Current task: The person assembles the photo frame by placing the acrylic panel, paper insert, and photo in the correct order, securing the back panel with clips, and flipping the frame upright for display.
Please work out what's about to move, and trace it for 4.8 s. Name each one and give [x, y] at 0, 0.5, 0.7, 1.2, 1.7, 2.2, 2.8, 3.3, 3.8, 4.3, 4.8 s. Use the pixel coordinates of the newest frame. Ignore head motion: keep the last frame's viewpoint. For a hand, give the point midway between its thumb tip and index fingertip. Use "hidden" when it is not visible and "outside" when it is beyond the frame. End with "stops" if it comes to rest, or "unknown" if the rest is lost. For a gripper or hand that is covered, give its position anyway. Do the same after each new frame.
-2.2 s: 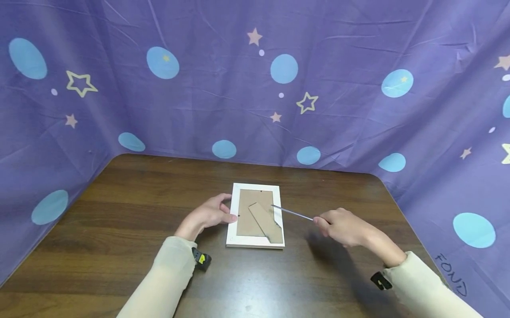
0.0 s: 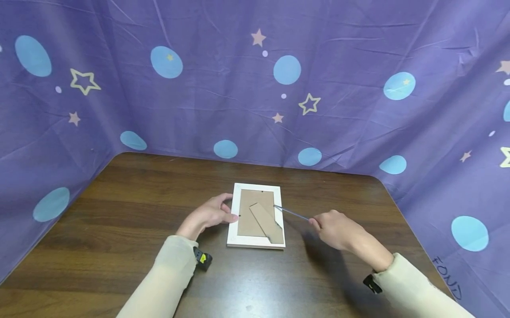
screwdriver with black and yellow handle: [312, 221] [311, 220] [310, 219] [309, 217] [307, 217] [306, 216] [303, 211] [304, 212] [317, 207] [326, 198] [326, 194]
right hand: [309, 227] [310, 226] [309, 226] [306, 225] [305, 223] [309, 225] [308, 215] [310, 217] [315, 214] [326, 203] [321, 199]

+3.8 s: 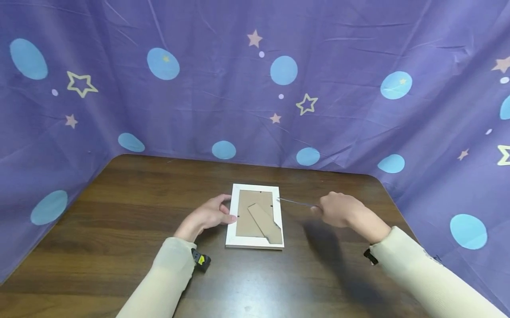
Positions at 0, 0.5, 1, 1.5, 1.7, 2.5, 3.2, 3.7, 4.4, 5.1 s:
screwdriver with black and yellow handle: [315, 207] [324, 197] [324, 194] stops
right hand: [313, 214] [324, 203] [319, 199] [317, 194] [318, 194] [317, 194] [310, 189] [294, 184] [271, 205] [268, 214]

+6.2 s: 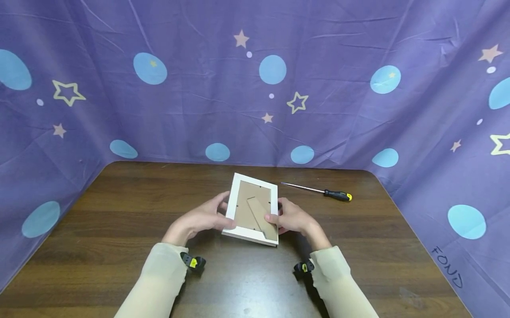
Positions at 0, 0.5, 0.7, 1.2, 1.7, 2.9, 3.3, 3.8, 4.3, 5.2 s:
light wooden photo frame: [252, 209] [251, 206] [250, 204] [247, 198] [243, 197] [242, 196] [244, 198] [247, 200] [249, 206] [251, 208]
left hand: [228, 208] [230, 201] [229, 199] [227, 192] [230, 190] [241, 196] [248, 201] [254, 209] [259, 218] [265, 225]
right hand: [264, 211] [266, 206] [272, 197] [276, 187] [275, 186] [273, 186] [273, 185] [273, 186] [273, 186] [271, 192]

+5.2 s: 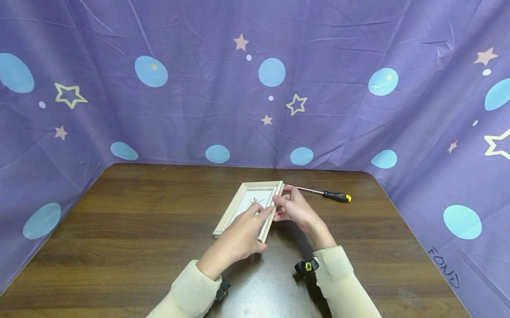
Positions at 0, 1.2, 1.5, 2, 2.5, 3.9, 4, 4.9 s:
left hand: [265, 226] [246, 223] [238, 221] [231, 222] [226, 228] stops
right hand: [270, 193] [272, 196] [273, 196] [273, 198] [273, 201] [267, 206] [268, 206] [270, 204]

